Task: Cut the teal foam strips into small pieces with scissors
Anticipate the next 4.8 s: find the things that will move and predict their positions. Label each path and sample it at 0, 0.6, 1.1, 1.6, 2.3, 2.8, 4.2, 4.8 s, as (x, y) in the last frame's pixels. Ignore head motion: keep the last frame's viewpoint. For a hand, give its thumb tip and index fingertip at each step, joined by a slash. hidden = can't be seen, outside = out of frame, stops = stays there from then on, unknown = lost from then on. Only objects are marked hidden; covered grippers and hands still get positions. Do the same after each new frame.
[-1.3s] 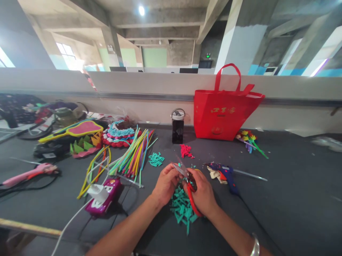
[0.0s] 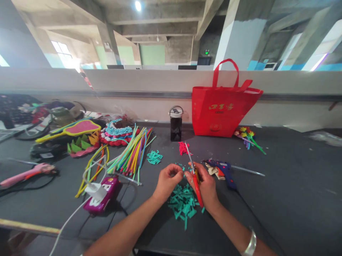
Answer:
red-handled scissors: (194, 174) (197, 174) (195, 171) (190, 176) (189, 172) (188, 172) (187, 173) (194, 169)
small teal foam piece: (183, 169) (187, 175) (180, 166) (179, 165) (169, 158) (169, 160) (169, 160) (172, 161)
left hand: (183, 173)/(182, 174) (187, 177)/(187, 179) (181, 170)/(180, 171) (180, 170)/(180, 170) (170, 161)/(170, 161) (171, 163)/(171, 164) stops
right hand: (188, 173)/(191, 164) (191, 173)/(191, 164) (190, 171)/(192, 162) (189, 180)/(189, 161) (189, 179)/(189, 163) (187, 179)/(188, 164) (186, 180)/(186, 166) (189, 174)/(192, 164)

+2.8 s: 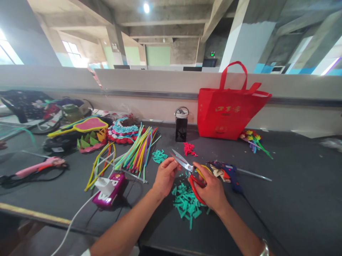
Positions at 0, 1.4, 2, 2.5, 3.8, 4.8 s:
red-handled scissors: (193, 172) (193, 173) (200, 169) (198, 170) (193, 175) (191, 178)
small teal foam piece: (175, 159) (176, 159) (178, 160) (191, 175) (179, 160) (179, 161)
left hand: (178, 162)/(177, 163) (178, 162)/(178, 163) (179, 163)/(179, 165) (190, 178)/(190, 182) (180, 163)/(179, 166) (180, 164)/(181, 167)
right hand: (193, 179)/(193, 164) (191, 179)/(192, 165) (195, 173)/(198, 164) (193, 175)/(197, 164) (189, 180)/(193, 167) (187, 182)/(189, 171)

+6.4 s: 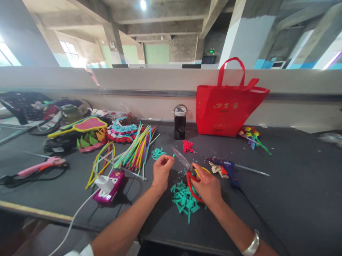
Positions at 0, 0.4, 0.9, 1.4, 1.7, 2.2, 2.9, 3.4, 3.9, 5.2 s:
red-handled scissors: (191, 170) (193, 169) (200, 164) (201, 163) (203, 162) (204, 162) (206, 161) (213, 159) (214, 158) (218, 156)
small teal foam piece: (174, 155) (172, 155) (165, 151) hidden hidden hidden hidden hidden hidden hidden
pile of teal foam strips: (185, 198) (185, 198) (185, 198) (185, 198) (185, 198) (185, 198) (200, 188) (196, 185) stops
left hand: (173, 158)/(172, 161) (172, 158)/(172, 159) (166, 154)/(166, 158) (159, 152)/(156, 155) (174, 160)/(173, 160) (206, 215)/(201, 180) (201, 175)/(198, 162) (198, 158)/(200, 164) (203, 156)/(203, 162) (194, 149)/(196, 149)
right hand: (191, 174)/(192, 165) (190, 174)/(192, 164) (196, 168)/(200, 161) (197, 167)/(200, 161) (199, 166)/(203, 159) (200, 165)/(204, 158) (203, 164)/(207, 157) (207, 162)/(212, 155) (208, 161)/(214, 155) (212, 158)/(218, 154)

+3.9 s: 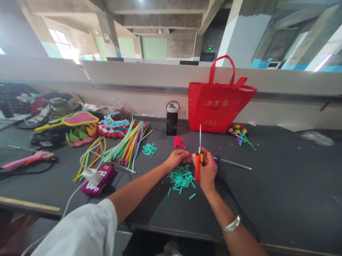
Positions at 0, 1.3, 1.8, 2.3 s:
left hand: (190, 151)/(191, 157) (184, 145)/(186, 145) (186, 148)/(186, 150) (182, 143)/(184, 145)

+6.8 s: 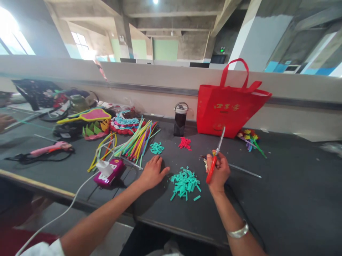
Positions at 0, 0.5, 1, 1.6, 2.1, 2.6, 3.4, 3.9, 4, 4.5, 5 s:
red-handled scissors: hidden (215, 155) (214, 155) (212, 154) (209, 156) (211, 155) (208, 156) (206, 156) (205, 156) (194, 160) (190, 161)
pile of teal foam strips: (185, 183) (185, 183) (185, 183) (185, 183) (185, 183) (186, 184) (169, 179) (167, 183) (167, 179) stops
small teal foam piece: hidden hidden hidden hidden hidden hidden hidden hidden (180, 174) (182, 165) (183, 165)
left hand: (170, 170)/(166, 161) (177, 169)/(171, 159) (179, 149)/(174, 145) (181, 153)/(179, 150) (184, 176)/(177, 170) (187, 176)/(182, 166) (175, 174)/(176, 168) (179, 182)/(184, 180) (181, 181)/(182, 181) (184, 165)/(181, 162) (184, 167)/(183, 162)

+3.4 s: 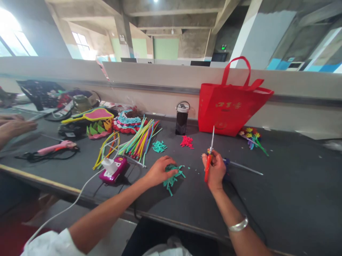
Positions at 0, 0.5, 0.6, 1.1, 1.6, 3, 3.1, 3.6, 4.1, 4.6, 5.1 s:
red-handled scissors: (210, 154) (208, 154) (207, 153) (196, 157) (192, 159) (187, 162) (187, 164) (187, 164) (187, 164) (187, 164) (194, 161)
small teal foam piece: hidden hidden (182, 171) (185, 162) (185, 162) (178, 150) (177, 148) (178, 148) (178, 148) (179, 148) (183, 158)
left hand: (178, 171)/(178, 165) (182, 179)/(186, 177) (184, 177)/(185, 178) (186, 162)/(183, 159) (186, 164)/(186, 159) (179, 153)/(178, 153) (178, 152)/(176, 153) (179, 153)/(178, 153) (178, 154)/(177, 153) (178, 153)/(177, 152) (183, 162)/(183, 161)
right hand: (204, 155)/(209, 151) (202, 155)/(208, 151) (201, 155)/(206, 151) (189, 161)/(193, 153) (187, 163)/(190, 155) (185, 165)/(187, 157) (184, 166)/(185, 157) (184, 165)/(185, 158) (183, 165)/(186, 158) (184, 165)/(185, 161) (189, 161)/(191, 154)

